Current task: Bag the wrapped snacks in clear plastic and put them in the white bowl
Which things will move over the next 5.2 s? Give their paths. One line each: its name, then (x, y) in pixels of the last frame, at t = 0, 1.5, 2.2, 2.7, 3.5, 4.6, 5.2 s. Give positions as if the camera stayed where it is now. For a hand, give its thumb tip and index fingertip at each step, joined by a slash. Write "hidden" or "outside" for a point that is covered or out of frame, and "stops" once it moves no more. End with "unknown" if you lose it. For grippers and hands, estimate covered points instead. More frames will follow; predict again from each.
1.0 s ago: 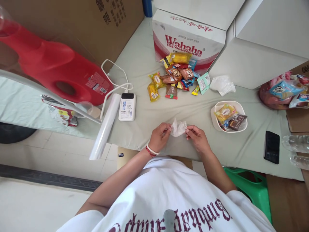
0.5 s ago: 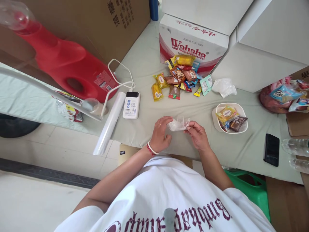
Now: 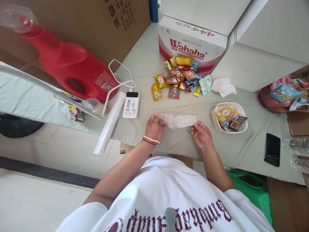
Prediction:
clear plastic wrap sheet: (179, 121) (182, 125) (178, 123) (179, 123) (176, 118) (175, 119) (173, 118)
left hand: (162, 114)/(159, 117) (174, 124)/(170, 129) (168, 118)/(166, 123) (170, 131)/(169, 138) (177, 138)/(174, 138) (172, 138)/(172, 139) (169, 141)/(170, 142)
right hand: (195, 124)/(196, 125) (194, 111)/(194, 113) (185, 121)/(187, 122) (193, 121)/(194, 121) (176, 136)/(175, 138) (178, 145)/(171, 143) (174, 136)/(174, 137)

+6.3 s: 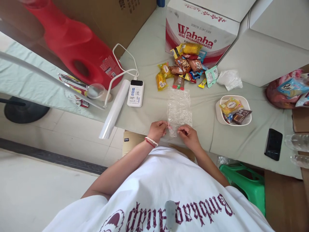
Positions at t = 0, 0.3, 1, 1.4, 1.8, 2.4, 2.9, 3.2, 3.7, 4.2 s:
clear plastic wrap sheet: (180, 111) (180, 110) (176, 108) (176, 107) (174, 107) (174, 108) (175, 109) (175, 111) (178, 111) (185, 112)
left hand: (169, 123)/(169, 125) (172, 125)/(170, 122) (171, 119)/(169, 121) (169, 122)/(169, 122) (172, 122)/(171, 123) (170, 116)/(168, 119) (168, 116)/(170, 119) (166, 110)/(164, 113) (163, 109)/(160, 111) (172, 112)/(168, 114)
right hand: (178, 131)/(178, 132) (177, 124)/(175, 124) (174, 123)/(172, 124) (176, 124)/(176, 125) (172, 123)/(173, 124) (173, 123)/(174, 125) (175, 124)/(173, 125) (176, 127)/(173, 128) (188, 135)/(185, 133) (186, 124)/(182, 125)

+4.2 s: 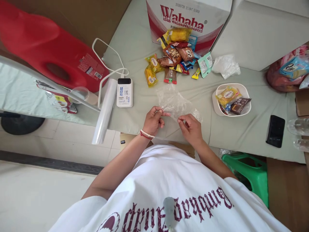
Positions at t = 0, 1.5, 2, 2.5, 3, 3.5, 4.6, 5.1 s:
clear plastic wrap sheet: (179, 108) (185, 114) (184, 113) (182, 110) (185, 115) (175, 128) (177, 108) (174, 109)
left hand: (165, 109)/(161, 112) (174, 122)/(170, 119) (171, 119)/(171, 118) (169, 115)/(168, 118) (180, 127)/(174, 119) (172, 124)/(178, 127) (170, 120)/(172, 118) (172, 119)/(167, 122)
right hand: (180, 121)/(177, 122) (173, 121)/(173, 119) (174, 118)/(175, 118) (175, 117)/(177, 117) (176, 117)/(177, 116) (181, 109)/(180, 105) (176, 126)/(175, 127) (175, 135)/(180, 128)

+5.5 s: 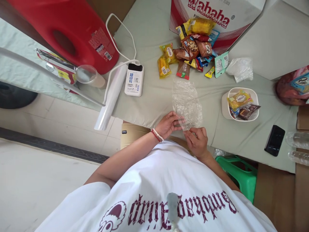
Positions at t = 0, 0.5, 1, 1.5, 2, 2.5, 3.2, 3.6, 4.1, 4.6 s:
clear plastic wrap sheet: (187, 107) (188, 105) (188, 106) (202, 108) (201, 138) (197, 122) (195, 114) (192, 118) (185, 116) (182, 115)
left hand: (180, 115)/(175, 118) (187, 125)/(182, 128) (185, 127)/(184, 129) (184, 127)/(182, 128) (178, 129)/(173, 131) (186, 132)/(182, 122) (181, 100)/(175, 103) (184, 132)/(191, 122) (182, 94)/(178, 107) (178, 101)/(170, 98)
right hand: (187, 134)/(184, 133) (187, 133)/(184, 132) (189, 125)/(187, 128) (187, 128)/(185, 130) (210, 128)/(206, 116) (201, 109)/(203, 110) (201, 108)/(198, 111) (199, 108)/(198, 112) (198, 122)/(196, 126) (199, 99)/(197, 104)

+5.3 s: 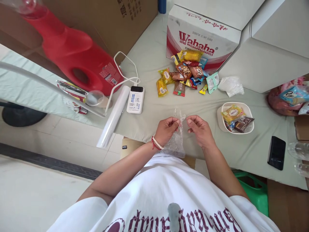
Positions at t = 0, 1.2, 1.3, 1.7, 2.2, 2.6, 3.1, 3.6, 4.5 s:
clear plastic wrap sheet: (176, 137) (177, 140) (177, 141) (178, 141) (181, 141) (177, 141) (176, 139) (177, 104) (175, 117)
left hand: (181, 121)/(180, 126) (182, 119)/(182, 122) (186, 123)/(183, 125) (182, 123)/(179, 127) (181, 128)/(180, 130) (186, 122)/(180, 123) (184, 118)/(179, 122) (161, 113)/(155, 107) (180, 117)/(169, 125)
right hand: (186, 121)/(186, 121) (187, 129)/(184, 131) (187, 131)/(183, 132) (186, 137)/(184, 137) (188, 124)/(190, 127) (186, 126)/(187, 130) (187, 121)/(190, 114) (201, 94)/(202, 96) (182, 122)/(185, 112)

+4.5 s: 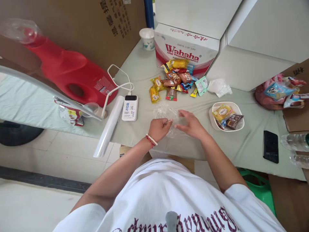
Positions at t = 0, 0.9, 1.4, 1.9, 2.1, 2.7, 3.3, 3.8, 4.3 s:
clear plastic wrap sheet: (168, 121) (170, 135) (174, 135) (172, 133) stops
brown snack packet: (185, 77) (185, 77) (185, 77) (185, 77) (185, 77) (185, 75) (171, 127) stops
yellow snack stick: (194, 93) (194, 93) (194, 93) (194, 93) (194, 93) (194, 93) (194, 93) (194, 93) (196, 102)
left hand: (173, 120)/(163, 129) (158, 117)/(159, 121) (165, 124)/(163, 121) (153, 111)/(154, 118) (152, 112)/(150, 115) (161, 130)/(160, 117) (158, 128)/(161, 118) (155, 135)/(155, 121) (144, 137)/(150, 126)
right hand: (176, 125)/(178, 115) (191, 127)/(191, 121) (188, 114)/(188, 117) (188, 118)/(190, 115) (195, 112)/(193, 114) (189, 77)/(188, 74) (173, 123)/(174, 124) (191, 98)/(193, 103) (199, 108)/(200, 105)

